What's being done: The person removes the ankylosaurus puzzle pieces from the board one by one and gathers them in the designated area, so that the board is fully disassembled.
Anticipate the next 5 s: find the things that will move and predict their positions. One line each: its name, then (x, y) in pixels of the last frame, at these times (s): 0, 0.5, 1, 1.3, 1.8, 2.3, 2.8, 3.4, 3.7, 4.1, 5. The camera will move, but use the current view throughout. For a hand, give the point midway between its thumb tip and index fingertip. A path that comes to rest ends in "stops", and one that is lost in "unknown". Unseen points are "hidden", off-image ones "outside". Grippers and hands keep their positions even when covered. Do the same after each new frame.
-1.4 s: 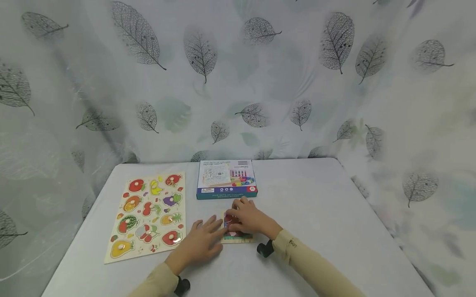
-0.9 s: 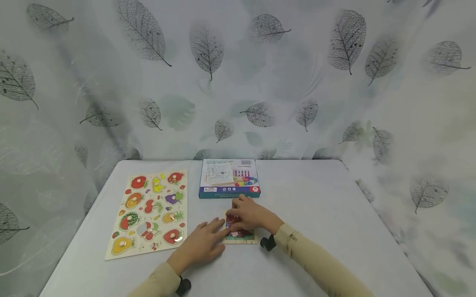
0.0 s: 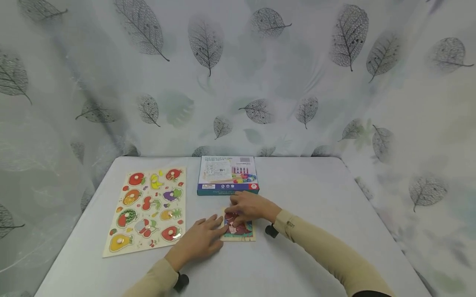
purple and red corner puzzle piece: (229, 217) (229, 217) (229, 216) (228, 216) (228, 215) (238, 208) (264, 203) (267, 206) (263, 207) (262, 208) hidden
right hand: (230, 221) (230, 221) (229, 221) (230, 220) (229, 218) (238, 207) (265, 201) (268, 203) (265, 206) (262, 206) (256, 205)

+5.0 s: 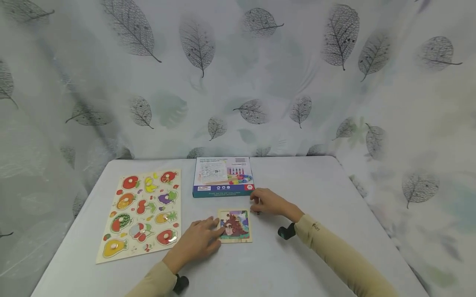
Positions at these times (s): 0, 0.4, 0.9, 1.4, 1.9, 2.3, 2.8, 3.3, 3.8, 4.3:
purple and brown edge puzzle piece: (234, 214) (234, 214) (233, 214) (233, 214) (233, 213) (233, 213) (233, 213) (231, 211) (257, 198) (269, 205)
left hand: (224, 236) (225, 236) (225, 236) (235, 233) (236, 233) (237, 233) (237, 234) (237, 234) (237, 233) (231, 231)
right hand: (252, 205) (234, 216) (233, 219) (232, 219) (232, 218) (232, 218) (232, 218) (233, 215) (255, 201) (269, 204)

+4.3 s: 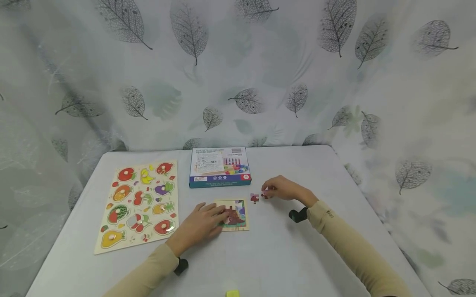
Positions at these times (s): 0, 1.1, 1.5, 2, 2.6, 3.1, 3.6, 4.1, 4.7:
purple and green corner puzzle piece: (240, 204) (240, 204) (240, 204) (240, 204) (240, 202) (239, 201) (244, 199) (261, 195) (282, 200)
left hand: (228, 222) (221, 220) (222, 220) (237, 223) stops
right hand: (265, 194) (267, 196) (260, 195) (243, 205) (241, 207) (241, 206) (247, 203) (262, 194) (283, 194)

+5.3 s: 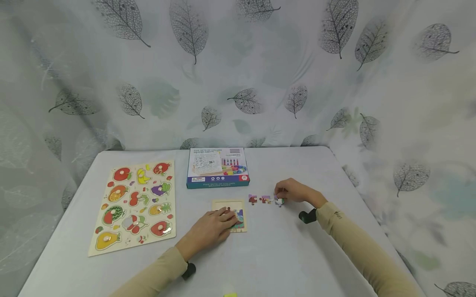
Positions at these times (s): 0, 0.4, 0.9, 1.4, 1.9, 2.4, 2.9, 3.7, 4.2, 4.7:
blue and red edge puzzle piece: (220, 216) (220, 216) (220, 216) (220, 216) (220, 216) (220, 216) (219, 215) (219, 215) (218, 216) (226, 208)
left hand: (236, 226) (237, 226) (237, 225) (237, 226) (227, 228) (218, 231) stops
right hand: (279, 197) (279, 196) (278, 197) (273, 197) (250, 202) (225, 213) (223, 216) (223, 216) (223, 216) (232, 209)

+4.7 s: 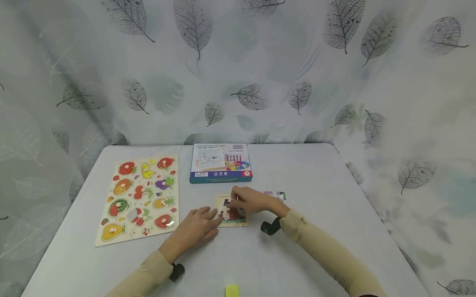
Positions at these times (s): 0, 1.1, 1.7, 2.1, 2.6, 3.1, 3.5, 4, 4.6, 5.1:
blue and red edge puzzle piece: (228, 203) (256, 206) stops
left hand: (222, 225) (222, 225) (222, 225) (221, 225) (221, 225) (227, 225) (236, 232) stops
right hand: (234, 204) (261, 203) (261, 203) (260, 203) (260, 201) (249, 200) (238, 205) (233, 209) stops

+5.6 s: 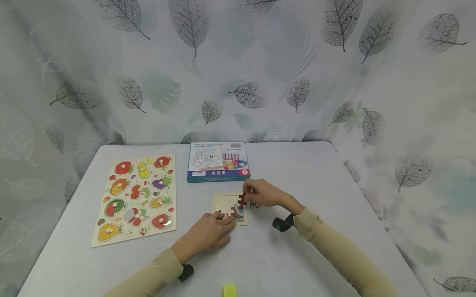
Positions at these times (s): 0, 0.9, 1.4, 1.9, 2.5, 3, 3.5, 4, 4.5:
reddish-brown puzzle piece: (242, 200) (268, 204) (267, 205) (267, 204) (267, 205) (267, 205) hidden hidden hidden
right hand: (246, 196) (271, 198) (269, 198) (270, 197) (269, 192) (254, 195) (243, 204) (241, 211) (240, 211)

